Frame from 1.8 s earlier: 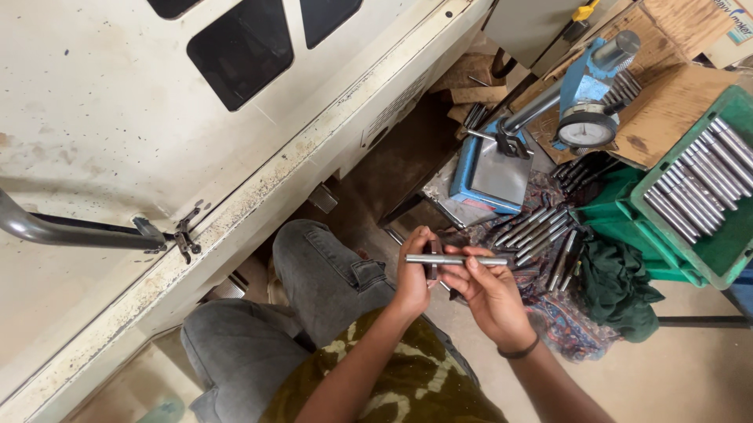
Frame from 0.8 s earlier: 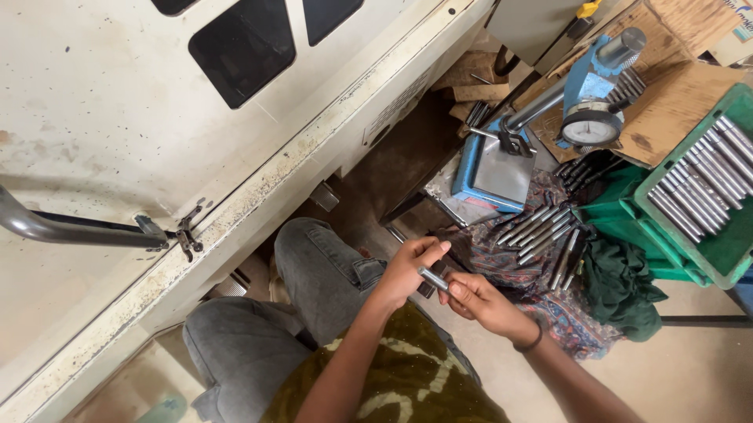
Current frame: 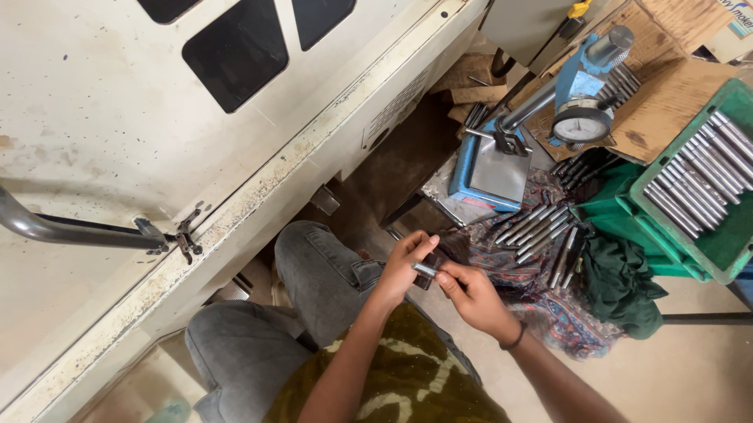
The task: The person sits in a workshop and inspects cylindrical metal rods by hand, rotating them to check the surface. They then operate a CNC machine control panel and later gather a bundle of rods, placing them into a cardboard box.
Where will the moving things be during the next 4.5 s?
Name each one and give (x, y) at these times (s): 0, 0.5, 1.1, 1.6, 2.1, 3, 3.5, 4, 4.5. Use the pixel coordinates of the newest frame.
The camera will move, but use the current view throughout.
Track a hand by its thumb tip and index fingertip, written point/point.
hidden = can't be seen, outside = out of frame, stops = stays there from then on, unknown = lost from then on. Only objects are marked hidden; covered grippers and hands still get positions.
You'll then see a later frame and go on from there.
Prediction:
cylindrical steel rod: (438, 275) (435, 290) (430, 289) (443, 294) (444, 298) (424, 302) (416, 315) (401, 287) (390, 285)
small dark metal gauge: (428, 269) (427, 284) (422, 282) (436, 283) (429, 286) (418, 292) (417, 300) (387, 273) hidden
left hand: (437, 234)/(428, 251) (436, 249)/(429, 268) (430, 241)/(419, 262) (444, 256)/(435, 275) (439, 258)/(425, 280) (427, 257)/(414, 279) (435, 262)/(416, 281) (387, 231)/(379, 261) (390, 232)/(372, 254)
right hand: (438, 277)/(443, 286) (433, 295)/(439, 300) (429, 295)/(437, 302) (442, 295)/(448, 302) (430, 306)/(435, 300) (419, 312)/(436, 315) (408, 326)/(428, 323) (392, 299)/(412, 291) (386, 297)/(403, 297)

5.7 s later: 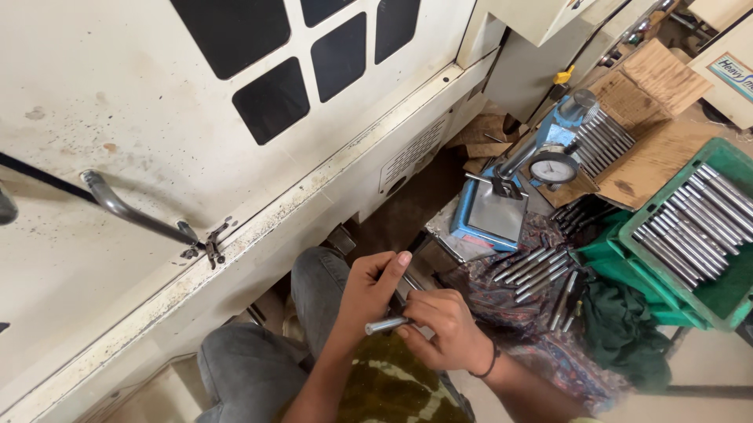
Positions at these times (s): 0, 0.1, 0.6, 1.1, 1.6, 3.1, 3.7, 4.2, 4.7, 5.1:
cylindrical steel rod: (398, 322) (400, 322) (403, 328) (404, 318) (389, 303) (526, 264) (495, 255) (421, 192) (429, 183) (435, 169)
small dark metal gauge: (397, 305) (399, 306) (399, 311) (402, 302) hidden (501, 259) hidden hidden hidden hidden
left hand: (406, 255)/(387, 282) (408, 256)/(388, 283) (408, 266)/(388, 292) (401, 259)/(389, 290) (371, 245)/(367, 280) (515, 261)/(500, 239) (495, 258)/(501, 254) (417, 175)/(427, 170) (432, 179)/(439, 165) (435, 168)/(451, 155)
right hand: (403, 329)/(413, 322) (406, 330)/(418, 325) (404, 334)/(416, 333) (405, 323)/(415, 322) (390, 306)/(393, 303) (512, 264)/(512, 264) (501, 274)/(509, 249) outside outside (751, 19)/(714, 1)

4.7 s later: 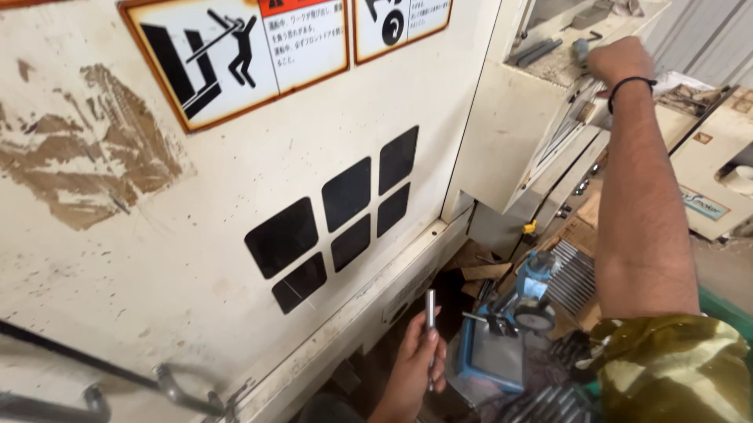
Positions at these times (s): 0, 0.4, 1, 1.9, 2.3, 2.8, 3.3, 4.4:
cylindrical steel rod: (431, 335) (435, 330) (360, 362) (415, 414) stops
silver micrometer: (586, 51) (635, 198) (406, 344) (442, 376) (435, 376) stops
left hand: (433, 332)/(438, 316) (434, 330)/(447, 315) (360, 377)/(369, 358) (414, 413)/(419, 401) stops
right hand: (599, 53)/(601, 66) (643, 227)/(614, 213) (416, 333)/(389, 311) (457, 362)/(426, 357) (448, 364)/(420, 361) (449, 367)/(420, 357) (451, 359)/(421, 357) (440, 363)/(420, 363)

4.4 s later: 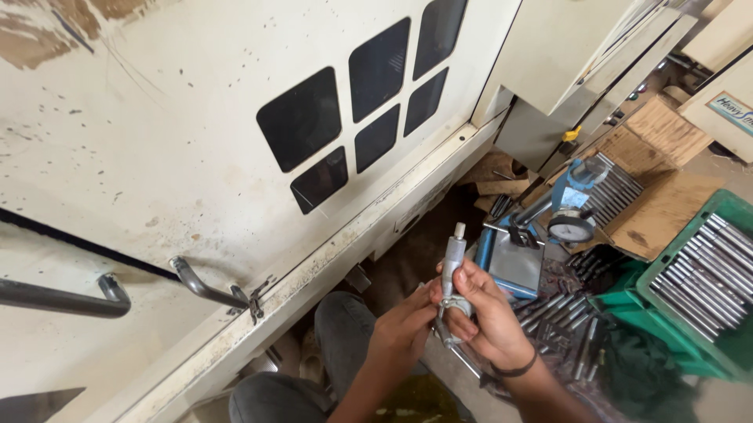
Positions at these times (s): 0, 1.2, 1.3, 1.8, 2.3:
cylindrical steel rod: (435, 314) (438, 254) (433, 256) (381, 257) (324, 277)
silver micrometer: (452, 284) (701, 4) outside outside hidden
left hand: (431, 313)/(436, 300) (443, 261)/(447, 245) (441, 262)/(443, 245) (390, 267)/(390, 249) (335, 284)/(332, 262)
right hand: (463, 269)/(441, 269) outside/(698, 2) outside outside (442, 203)/(430, 161)

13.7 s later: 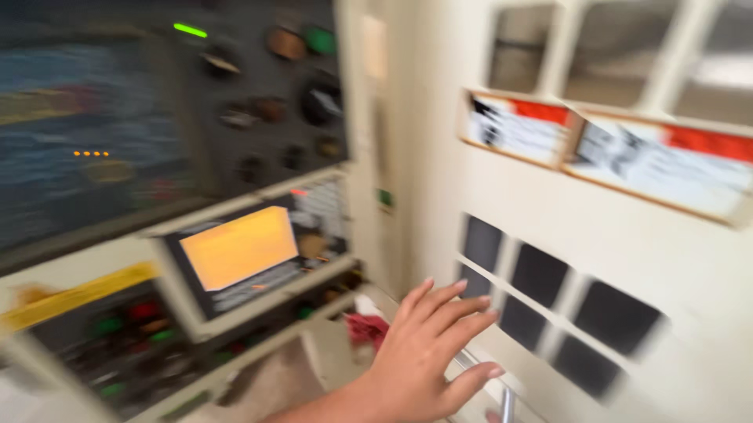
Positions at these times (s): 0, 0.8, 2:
left hand: (492, 366)/(488, 309) outside outside

